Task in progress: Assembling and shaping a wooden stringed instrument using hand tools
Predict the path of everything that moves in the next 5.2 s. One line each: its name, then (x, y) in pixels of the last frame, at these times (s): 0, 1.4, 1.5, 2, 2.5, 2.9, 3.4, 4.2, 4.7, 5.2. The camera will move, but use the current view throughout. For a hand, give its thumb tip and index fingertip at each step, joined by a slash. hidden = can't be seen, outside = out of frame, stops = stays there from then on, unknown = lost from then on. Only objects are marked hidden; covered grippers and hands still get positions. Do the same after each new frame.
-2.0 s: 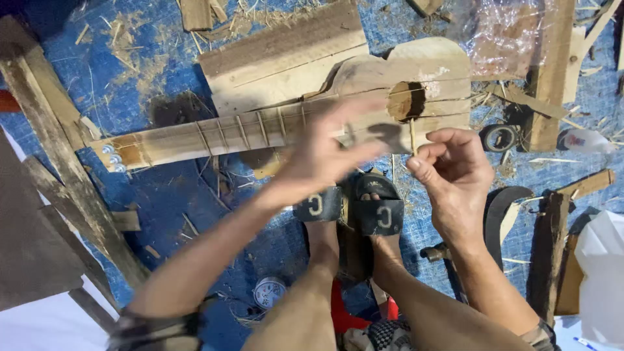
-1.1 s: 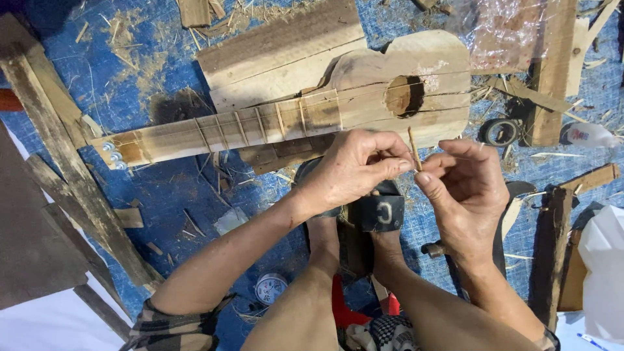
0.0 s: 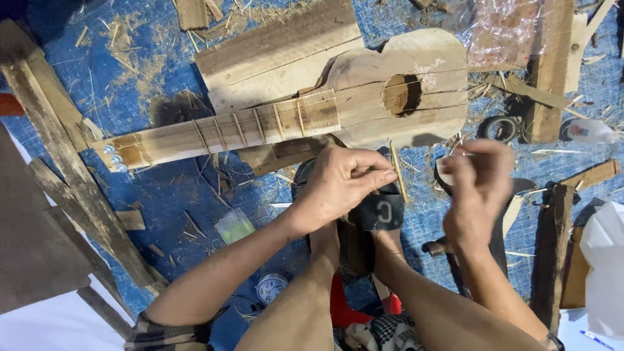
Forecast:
thin bamboo peg: (399, 172) (454, 143) (458, 137) (484, 82) (465, 106) (464, 116) (473, 78) (469, 89) stops
thin instrument string: (390, 172) (404, 149) (405, 147) (406, 96) (442, 113) (451, 125) (449, 91) (446, 93) (435, 94) (432, 94)
left hand: (397, 175)/(393, 178) (379, 149)/(382, 155) (374, 144)/(379, 150) (352, 107)/(358, 110) (385, 98)/(355, 26) (445, 125)/(434, 142) (437, 91)/(433, 108) (430, 96)/(399, 120) (402, 97)/(429, 103) (405, 90)/(411, 102)
right hand: (454, 157)/(466, 148) (451, 148)/(453, 148) (454, 145)/(456, 142) (481, 85)/(485, 89) (463, 108)/(467, 109) (462, 119)/(464, 118) (470, 81)/(472, 83) (468, 92)/(472, 87) (468, 95)/(474, 90) (470, 85)/(474, 86)

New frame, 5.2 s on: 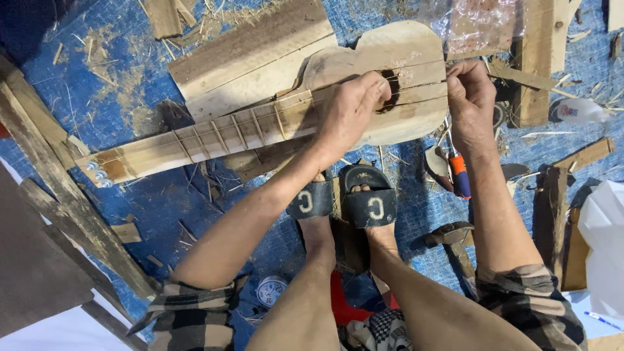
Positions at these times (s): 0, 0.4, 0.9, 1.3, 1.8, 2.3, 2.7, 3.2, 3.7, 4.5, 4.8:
thin instrument string: (409, 87) (404, 86) (389, 93) (387, 90) (383, 86) (378, 87) (377, 89) (377, 90) (373, 92) (366, 92) (363, 91)
left hand: (381, 85)/(388, 97) (378, 85)/(384, 98) (359, 88)/(355, 104) (358, 96)/(360, 114) (347, 100)/(348, 119) (351, 105)/(328, 115) (352, 105)/(326, 119) (339, 102)/(346, 120) (329, 110)/(335, 126) (331, 105)/(343, 112) (325, 109)/(342, 115)
right hand: (448, 75)/(452, 76) (446, 70)/(448, 78) (443, 76)/(446, 72) (443, 78)/(445, 80) (444, 73)/(448, 67) (455, 70)/(441, 67) (437, 74)/(449, 73) (438, 75)/(444, 79) (450, 72)/(453, 67) (424, 93)/(452, 66) (429, 94)/(459, 59)

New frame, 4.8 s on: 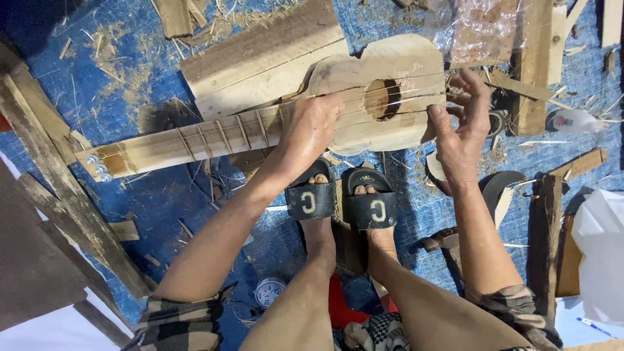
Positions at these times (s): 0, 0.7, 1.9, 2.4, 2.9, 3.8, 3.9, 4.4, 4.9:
thin instrument string: (371, 96) (364, 99) (326, 110) (305, 119) (302, 116) (299, 110) (299, 110) (299, 117) (299, 117)
left hand: (333, 111)/(349, 118) (330, 114)/(337, 124) (292, 119)/(293, 134) (255, 130)/(257, 145) (242, 119)/(244, 128) (228, 120)/(232, 128) (224, 118)/(230, 129) (203, 126)/(210, 140) (201, 127)/(208, 135)
right hand: (436, 99)/(465, 66) (439, 102)/(447, 83) (438, 104)/(447, 83) (437, 103)/(455, 78) (444, 105)/(454, 86) (442, 102)/(447, 84) stops

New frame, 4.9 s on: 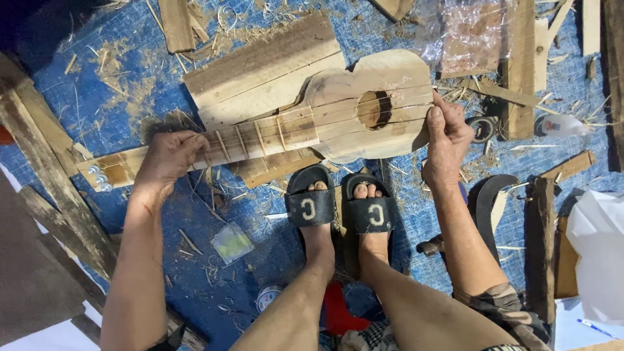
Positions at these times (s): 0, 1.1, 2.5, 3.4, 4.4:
small wooden guitar: (299, 128) (297, 125) (303, 127) (317, 141) (318, 113)
thin instrument string: (297, 125) (208, 180) hidden hidden (141, 295)
long-handled curved billhook: (487, 227) (487, 227) (508, 254) (566, 209) outside
left hand: (203, 135)/(209, 143) (200, 174)/(204, 176) (412, 95)/(436, 58) (421, 112)/(432, 84) (435, 78)/(441, 38)
right hand: (437, 107)/(439, 91) (413, 164)/(415, 163) (469, 226)/(495, 220) (517, 145)/(489, 143) (492, 96)/(445, 62)

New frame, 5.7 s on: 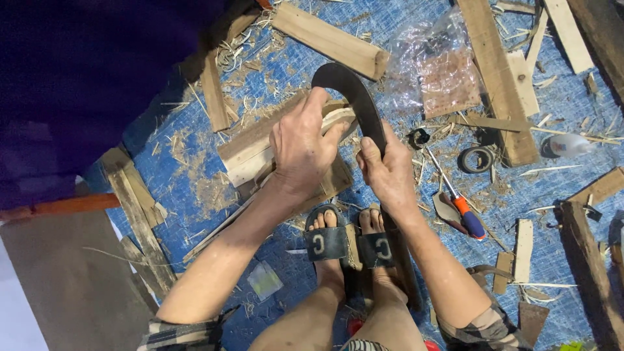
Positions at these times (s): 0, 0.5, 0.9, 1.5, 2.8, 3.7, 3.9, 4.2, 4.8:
right hand: (367, 134)/(359, 140) (367, 133)/(360, 145) (366, 132)/(360, 128) (363, 128)/(359, 121) (362, 129)/(366, 121) (365, 126)/(366, 117) (365, 126)/(365, 116) (364, 127)/(365, 114) (381, 111)/(373, 113)

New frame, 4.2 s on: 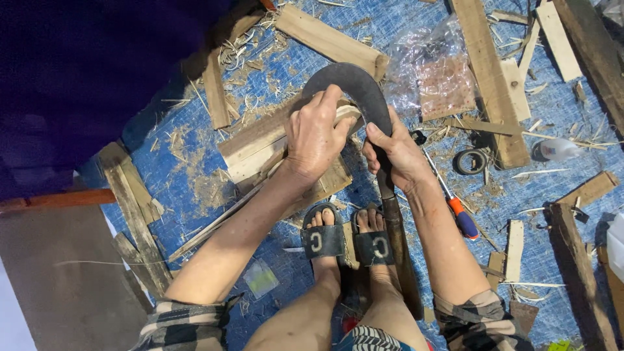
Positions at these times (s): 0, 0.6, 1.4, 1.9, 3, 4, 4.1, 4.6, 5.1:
long-handled curved billhook: (386, 185) (391, 179) (391, 187) (397, 191) (392, 191) (387, 188) (384, 189) (386, 190) (390, 181)
left hand: (351, 120)/(340, 95) (355, 124)/(344, 100) (357, 127)/(346, 107) (358, 130)/(349, 107) (355, 126)/(345, 103) (349, 120)/(338, 98) (351, 119)/(338, 98) (350, 120)/(339, 96) (354, 128)/(345, 105)
right hand: (367, 123)/(367, 111) (383, 108)/(375, 110) (378, 123)/(372, 116) (377, 136)/(371, 128) (371, 136)/(379, 110) (364, 124)/(367, 117) (362, 125)/(366, 116) (364, 130)/(368, 111) (372, 112)/(373, 117)

